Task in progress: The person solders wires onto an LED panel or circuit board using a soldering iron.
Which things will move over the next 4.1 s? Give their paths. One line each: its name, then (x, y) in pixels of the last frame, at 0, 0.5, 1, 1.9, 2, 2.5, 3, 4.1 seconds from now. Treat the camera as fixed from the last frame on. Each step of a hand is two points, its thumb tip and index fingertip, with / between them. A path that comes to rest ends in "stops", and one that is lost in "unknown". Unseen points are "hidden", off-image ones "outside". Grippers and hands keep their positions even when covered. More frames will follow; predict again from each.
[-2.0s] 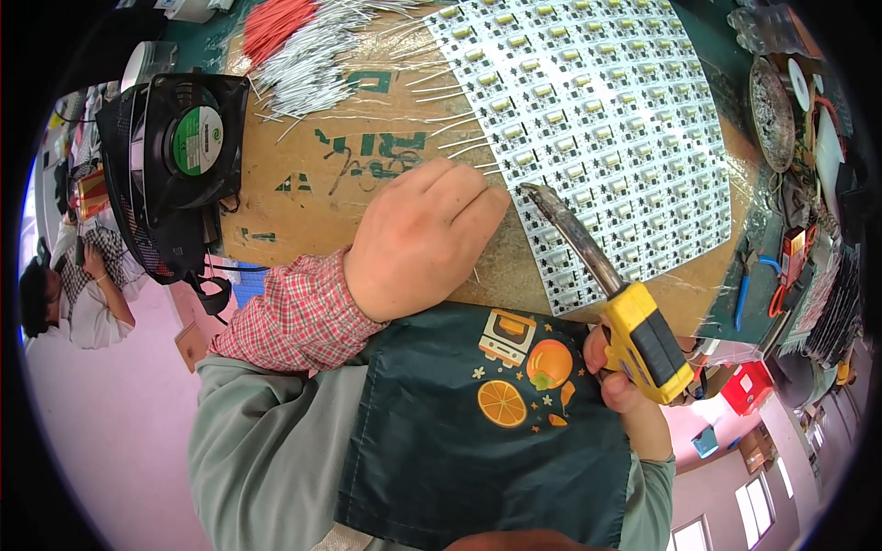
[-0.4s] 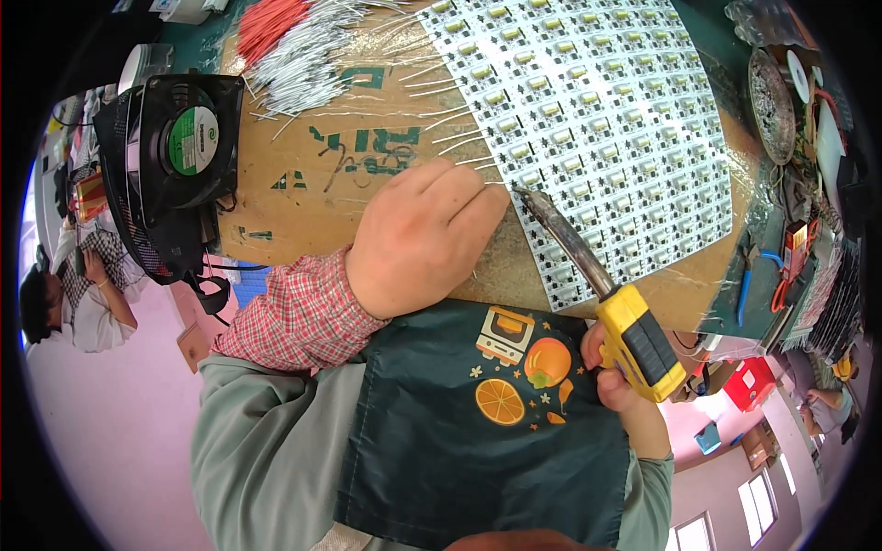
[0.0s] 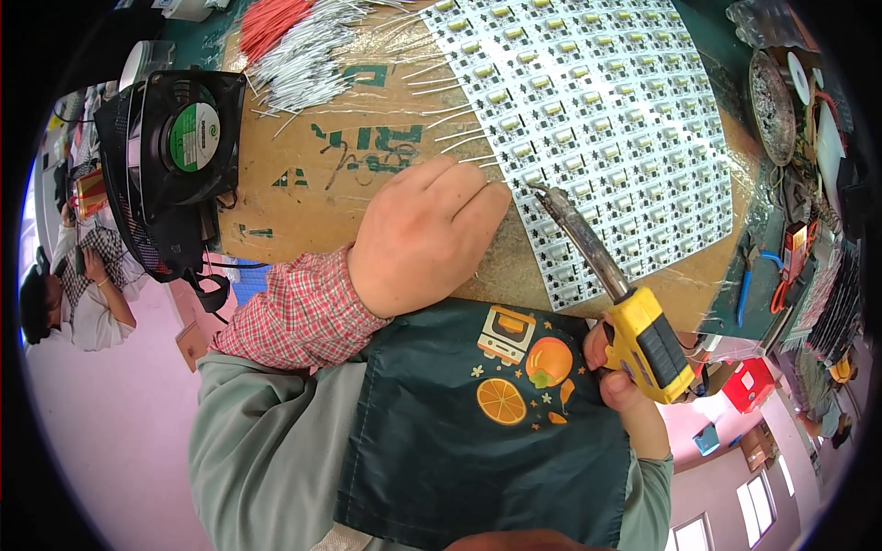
yellow soldering gun: (641, 335) (662, 336) (684, 310) (666, 321) (651, 336) (631, 344) stops
left hand: (482, 211)/(499, 194) (467, 215)/(476, 203) (360, 123)/(358, 115) (483, 207)/(502, 196) (479, 200)/(498, 189) (478, 208)/(496, 200) (481, 214)/(500, 203) (486, 216)/(501, 208)
right hand: (603, 381)/(597, 342) (622, 387)/(618, 311) (645, 363)/(634, 274) (625, 377)/(623, 284) (606, 383)/(610, 319) (587, 383)/(585, 357) (582, 376)/(583, 361) (591, 385)/(589, 350)

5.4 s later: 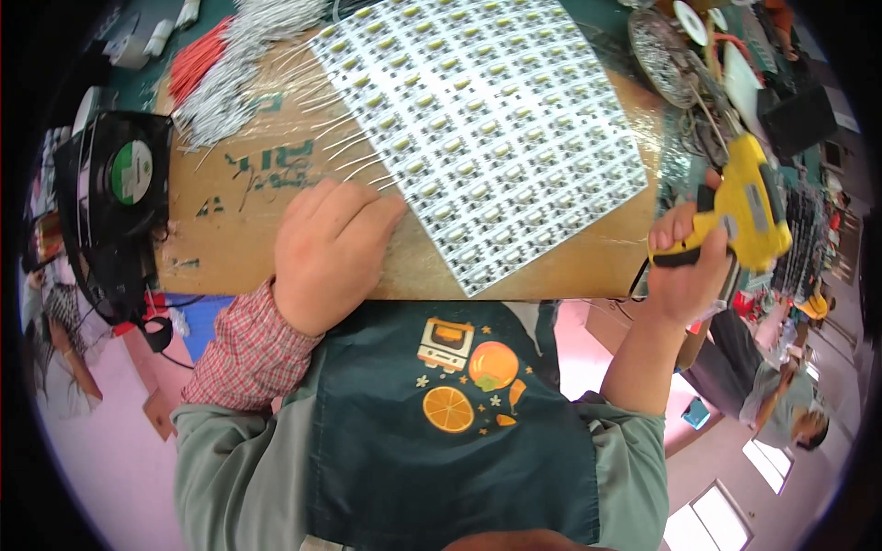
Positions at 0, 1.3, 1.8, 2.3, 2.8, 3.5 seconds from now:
yellow soldering gun: (744, 196) (563, 317) (570, 327) (571, 329) (570, 327) (576, 331)
left hand: (380, 221)/(396, 202) (390, 223)/(401, 210) (392, 223)/(402, 210) (329, 211)/(335, 190) (320, 217)/(322, 181) (312, 231)/(315, 222)
right hand: (720, 229)/(704, 174) (515, 361)/(525, 354) (528, 368)/(527, 351) (530, 371)/(531, 354) (531, 370)/(531, 348) (537, 374)/(533, 349)

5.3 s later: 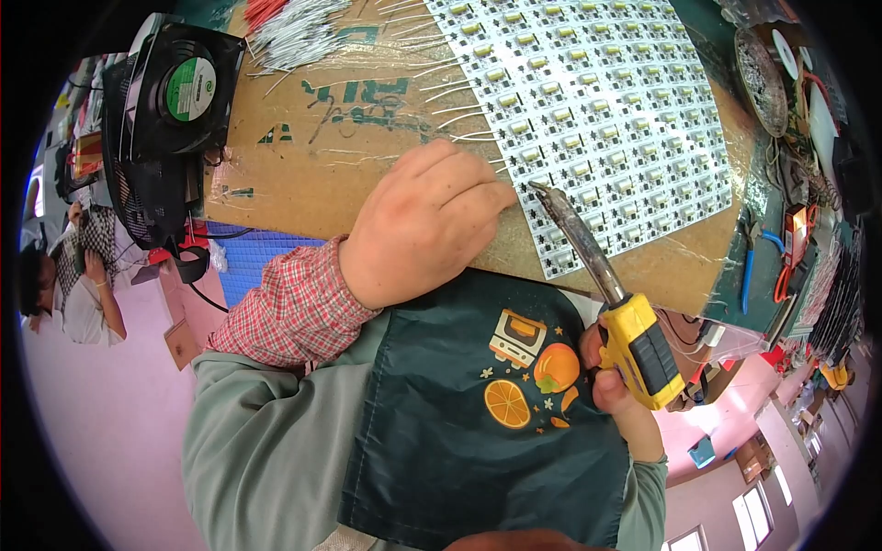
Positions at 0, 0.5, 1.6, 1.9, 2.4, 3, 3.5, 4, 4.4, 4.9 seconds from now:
yellow soldering gun: (635, 340) (636, 344) (637, 346) (644, 349) (646, 347) (649, 350) (639, 357) (630, 359) (628, 353) (638, 358)
left hand: (483, 208)/(507, 191) (484, 209)/(506, 193) (486, 212)/(510, 196) (449, 194)/(464, 172) (433, 238)/(456, 221) (481, 216)/(524, 194) (476, 226)/(502, 217) (505, 219)/(530, 201) stops
right hand: (591, 376)/(592, 353) (591, 375)/(592, 359) (593, 380)/(592, 359) (603, 384)/(597, 358) (602, 382)/(598, 350) (607, 386)/(601, 356) (592, 386)/(591, 364) (582, 388)/(584, 367) (578, 380)/(589, 373) (594, 389)/(594, 368)

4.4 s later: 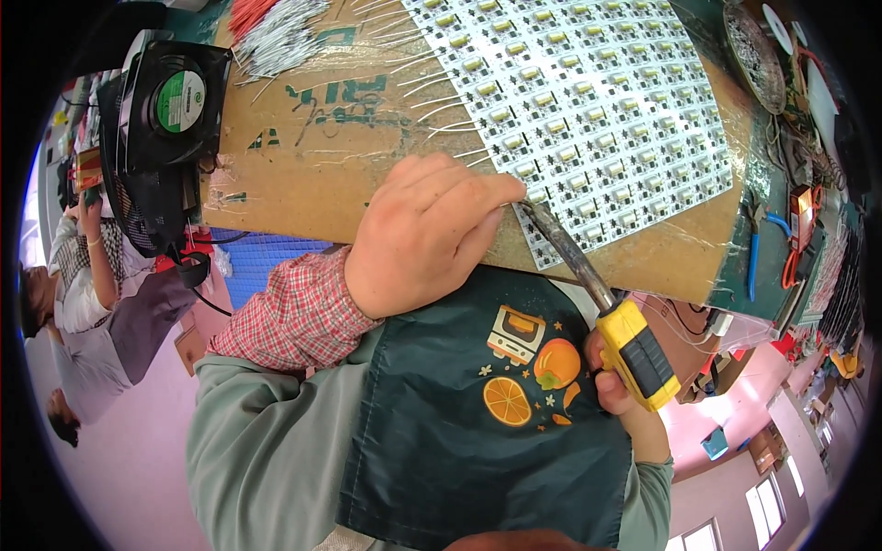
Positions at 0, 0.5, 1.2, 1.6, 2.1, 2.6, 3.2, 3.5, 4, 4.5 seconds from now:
yellow soldering gun: (631, 344) (640, 350) (797, 216) (731, 200) (729, 204) (728, 208) (736, 214) (699, 293) (637, 358) (632, 353)
small bunch of white wires: hidden hidden hidden hidden hidden (270, 46) (434, 131) (500, 218) stops
left hand: (491, 209)/(513, 191) (493, 212)/(513, 191) (370, 113)/(366, 87) (278, 64)/(276, 59) (269, 47)/(269, 38) (273, 40)/(268, 40) (393, 127)/(407, 108) (449, 228)/(488, 204) stops
right hand: (579, 374)/(592, 366) (595, 383)/(596, 361) (777, 239)/(758, 181) (702, 260)/(670, 172) (698, 259)/(669, 175) (698, 261)/(667, 175) (702, 271)/(669, 178) (653, 358)/(633, 265) (580, 392)/(584, 358) (575, 386)/(583, 364)

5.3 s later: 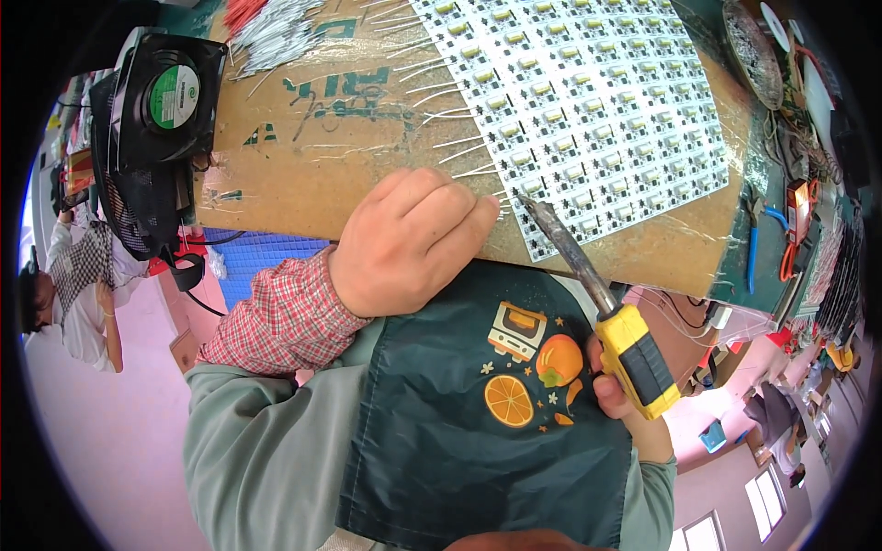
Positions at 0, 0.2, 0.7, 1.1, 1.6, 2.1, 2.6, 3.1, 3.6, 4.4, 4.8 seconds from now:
yellow soldering gun: (631, 351) (629, 350) (653, 358) (827, 286) (767, 232) (759, 205) (680, 332) (634, 361) stops
small bunch of white wires: (503, 205) (504, 207) (508, 208) (497, 207) (503, 203) (503, 206) (541, 235) (545, 221) stops
left hand: (452, 234)/(488, 204) (454, 238)/(487, 204) (458, 233)/(495, 203) (457, 233)/(488, 202) (456, 224)/(493, 202) (461, 235)/(485, 201) (492, 246)/(527, 225) (505, 233)/(533, 217) (509, 231)/(537, 217) stops
right hand: (576, 385)/(582, 352) (572, 383)/(584, 348) (595, 387)/(602, 363) (795, 291)/(805, 227) (729, 273)/(721, 194) (726, 241)/(716, 178) (636, 383)/(643, 281) (585, 384)/(586, 362) stops

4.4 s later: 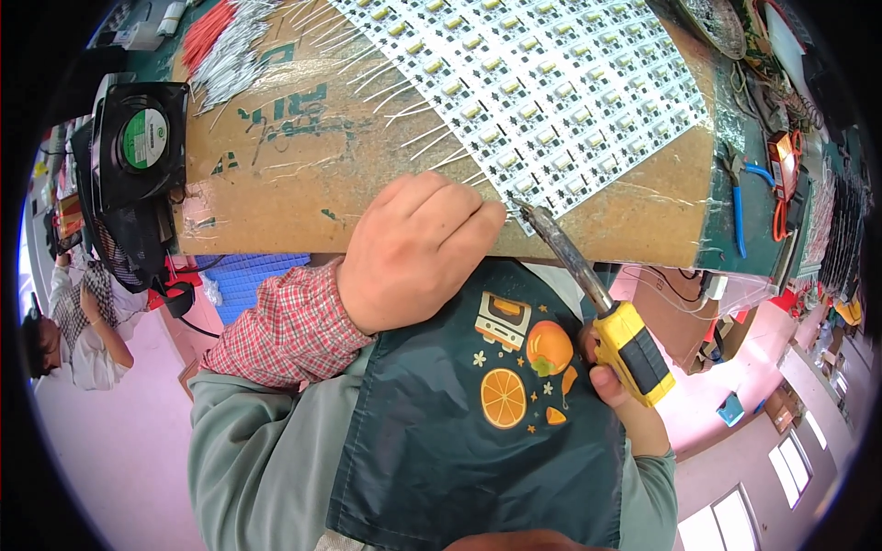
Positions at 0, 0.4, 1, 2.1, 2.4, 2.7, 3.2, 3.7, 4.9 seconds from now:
left hand: (468, 229)/(494, 212) (472, 228)/(496, 211) (470, 227)/(493, 210) (472, 223)/(492, 205) (468, 224)/(491, 206) (450, 223)/(475, 205) (451, 246)/(485, 224) (451, 250)/(484, 224) (460, 259)/(495, 229)

